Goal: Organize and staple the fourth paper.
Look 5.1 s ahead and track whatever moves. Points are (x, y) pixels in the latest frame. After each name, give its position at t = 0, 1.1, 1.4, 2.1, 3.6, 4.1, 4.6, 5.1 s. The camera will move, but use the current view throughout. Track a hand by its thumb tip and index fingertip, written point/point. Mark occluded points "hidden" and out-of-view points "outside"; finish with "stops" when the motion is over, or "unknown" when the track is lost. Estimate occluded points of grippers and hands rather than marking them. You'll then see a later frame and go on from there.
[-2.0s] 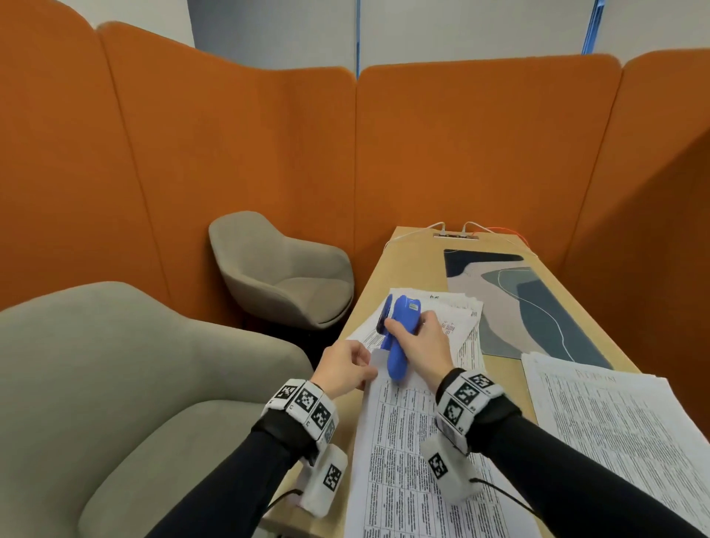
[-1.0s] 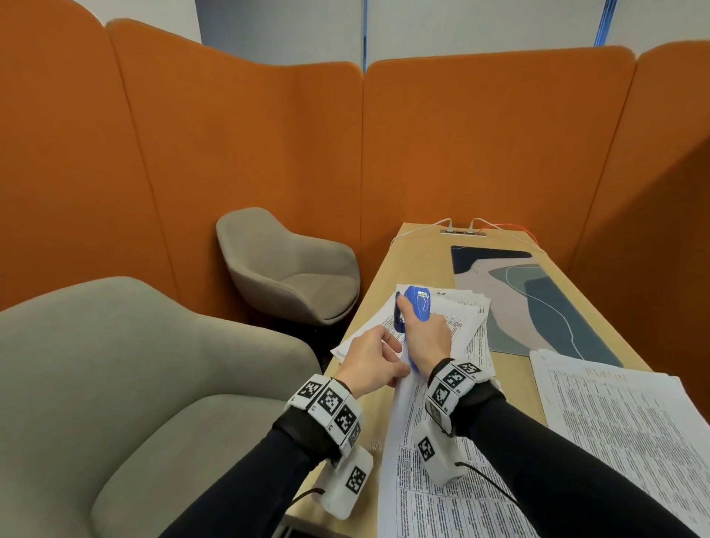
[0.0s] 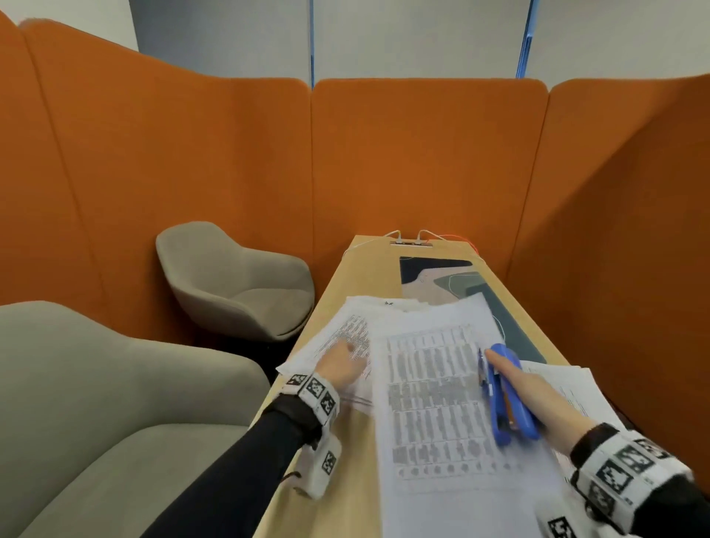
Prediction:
blue stapler: (507, 395) (505, 409) (506, 398) (427, 430) (352, 410) (355, 407) (353, 409) (345, 403)
set of printed sheets: (453, 416) (535, 422) stops
set of printed sheets: (342, 342) (364, 346) (356, 410) (341, 515) (314, 467) (311, 465) (302, 470) (316, 466)
left hand: (367, 357)/(353, 346) (365, 377)/(363, 377) (357, 424)/(348, 427) (342, 461)/(337, 426) (335, 477)/(319, 405) (334, 481)/(319, 412) (334, 478)/(319, 405) (336, 475)/(320, 404)
right hand: (481, 350)/(479, 389) (475, 368)/(484, 409) (478, 359)/(475, 393) (398, 412)/(415, 429) (334, 404)/(350, 378) (343, 399)/(349, 365) (341, 402)/(347, 377) (334, 403)/(346, 379)

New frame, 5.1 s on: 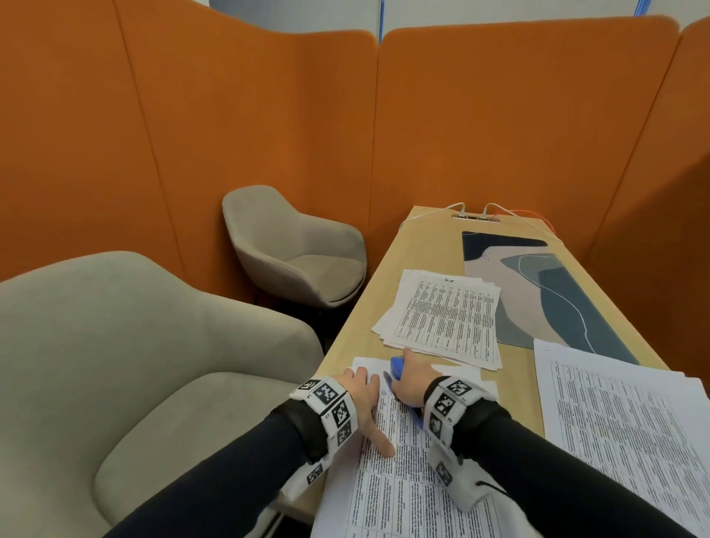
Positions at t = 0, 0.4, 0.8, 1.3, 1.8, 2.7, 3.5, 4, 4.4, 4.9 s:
blue stapler: (402, 379) (393, 374) (392, 368) (466, 393) (483, 406) (460, 391) (450, 367) (517, 391) (493, 382) (496, 402)
set of printed sheets: (408, 466) (409, 465) (413, 459) (421, 449) (424, 461) (426, 460) (427, 451) (428, 460) (433, 471) (433, 471)
left hand: (391, 450)/(375, 377) (391, 444)/(368, 380) (389, 439)/(365, 377) (388, 439)/(378, 366) (448, 441)/(426, 372) (445, 439)/(419, 371) (444, 439)/(421, 366) (446, 402)/(459, 390) (471, 378)/(462, 360) (449, 357)/(457, 355)
right hand: (391, 377)/(404, 355) (394, 374)/(396, 348) (384, 356)/(386, 346) (458, 368)/(450, 358) (471, 383)/(458, 359) (446, 373)/(447, 354) (445, 347)/(444, 332) (509, 371)/(509, 343) (484, 362)/(491, 325) (489, 387)/(486, 352)

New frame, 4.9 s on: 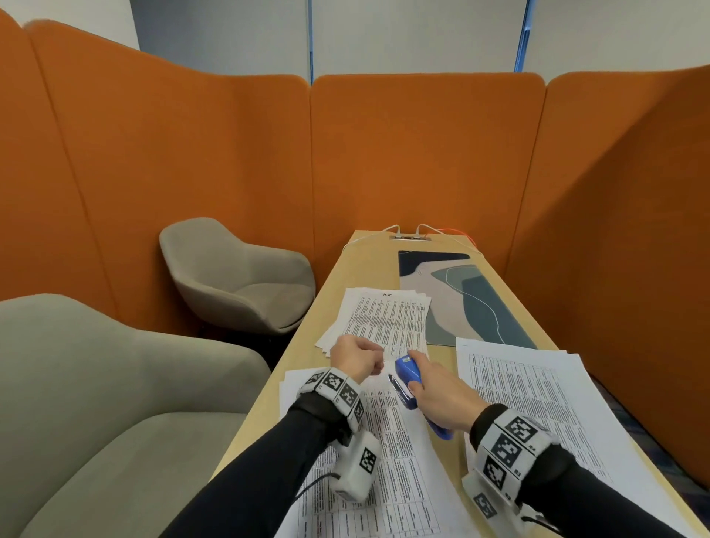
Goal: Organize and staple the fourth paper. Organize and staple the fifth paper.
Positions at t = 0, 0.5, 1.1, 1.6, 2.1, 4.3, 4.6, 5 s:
blue stapler: (416, 390) (452, 420) (461, 424) stops
set of printed sheets: (372, 460) (372, 460) (372, 460) (372, 460) (372, 460) (359, 447) (365, 374) (371, 255)
left hand: (379, 359)/(384, 357) (408, 332)/(420, 329) outside outside outside (313, 383)/(304, 377) (326, 323)/(302, 329) (310, 260)/(304, 248)
right hand: (411, 379)/(408, 351) (443, 393)/(454, 381) outside outside outside (407, 402)/(406, 397) (410, 343)/(398, 321) (411, 268)/(411, 240)

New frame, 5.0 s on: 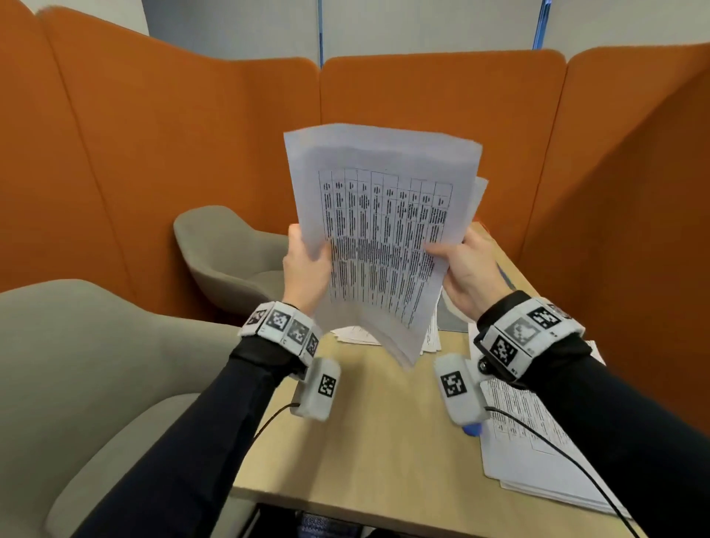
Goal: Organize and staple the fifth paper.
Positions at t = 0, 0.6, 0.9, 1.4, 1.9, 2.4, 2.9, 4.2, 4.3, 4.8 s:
blue stapler: (473, 427) (473, 427) (473, 427) (473, 427) (473, 427) (473, 427) (473, 427) (473, 427) (466, 399) (436, 318)
set of printed sheets: (383, 238) (370, 273) (371, 290) (363, 277) (365, 282) (366, 289) (363, 286) (376, 443) (377, 442) (372, 428)
left hand: (322, 244)/(316, 231) (307, 243)/(305, 240) (309, 252)/(301, 241) (306, 237)/(295, 225) (307, 252)/(307, 255) (314, 290)/(311, 289) (317, 291)/(313, 288) (311, 365)/(309, 363) (312, 365)/(310, 362) (313, 357)/(309, 351)
right hand: (424, 251)/(424, 223) (418, 240)/(413, 232) (405, 249)/(409, 245) (405, 243)/(396, 233) (403, 252)/(398, 250) (405, 272)/(406, 264) (400, 287)/(398, 270) (452, 362)/(455, 355) (458, 371)/(470, 374) (431, 318)/(436, 323)

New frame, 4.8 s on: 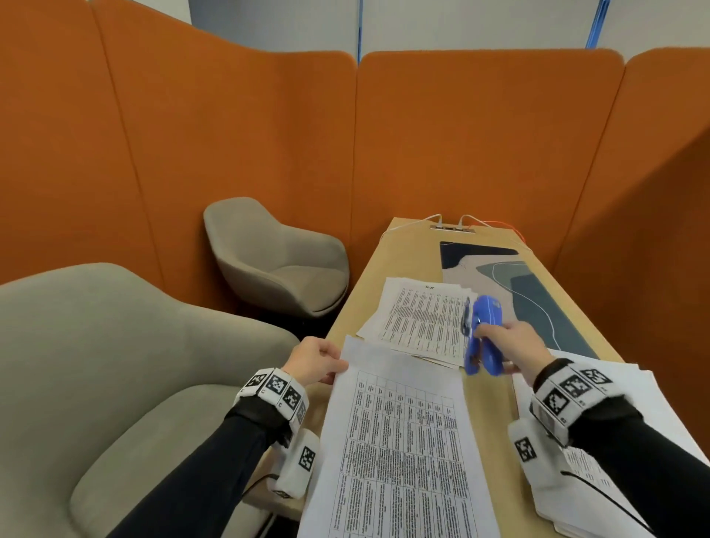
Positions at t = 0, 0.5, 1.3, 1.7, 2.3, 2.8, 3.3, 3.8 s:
blue stapler: (485, 335) (405, 317) (401, 307) (460, 298) (647, 397) outside (527, 402) (430, 416)
set of printed sheets: (402, 444) (410, 444) (429, 456) (408, 429) (516, 396) (597, 422) stops
set of printed sheets with handwritten mark: (422, 318) (422, 318) (422, 318) (422, 318) (422, 318) (453, 318) (436, 464) (410, 473)
left hand: (346, 364)/(341, 357) (367, 359)/(361, 355) (388, 362)/(380, 358) (375, 335)/(376, 341) (424, 308)/(416, 305) (445, 378)/(425, 369) (405, 428)/(400, 406) (382, 427)/(360, 391)
right hand: (476, 334)/(481, 340) (391, 309)/(401, 318) (386, 287)/(388, 315) (456, 263)/(447, 286) (575, 358)/(570, 395) (657, 386)/(671, 439) (475, 355)/(481, 390) (406, 390)/(422, 396)

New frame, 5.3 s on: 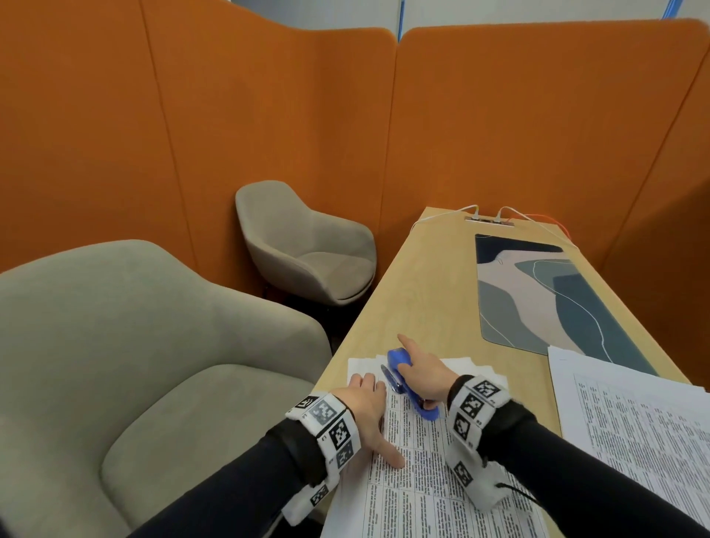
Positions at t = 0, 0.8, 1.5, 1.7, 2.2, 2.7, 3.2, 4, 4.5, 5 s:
blue stapler: (409, 383) (391, 362) (464, 395) (459, 400) (432, 385) (416, 362) (493, 413) (482, 402) (472, 393) (450, 375)
set of printed sheets with handwritten mark: (433, 460) (434, 473) (433, 458) (437, 465) (450, 461) (443, 456) (439, 458) (460, 461) (454, 455) (456, 453)
left hand: (398, 461)/(380, 381) (400, 442)/(373, 373) (412, 438)/(388, 376) (433, 436)/(395, 368) (431, 440)/(397, 362) (429, 436)/(394, 362) (433, 443)/(408, 368) (450, 438)/(424, 361) stops
right hand: (403, 360)/(404, 332) (388, 350)/(392, 329) (454, 371)/(445, 353) (449, 378)/(438, 360) (431, 370)/(424, 352) (416, 349)/(418, 341) (488, 383)/(478, 366) (473, 379)/(462, 361) (466, 371)/(453, 356) (448, 368)/(451, 354)

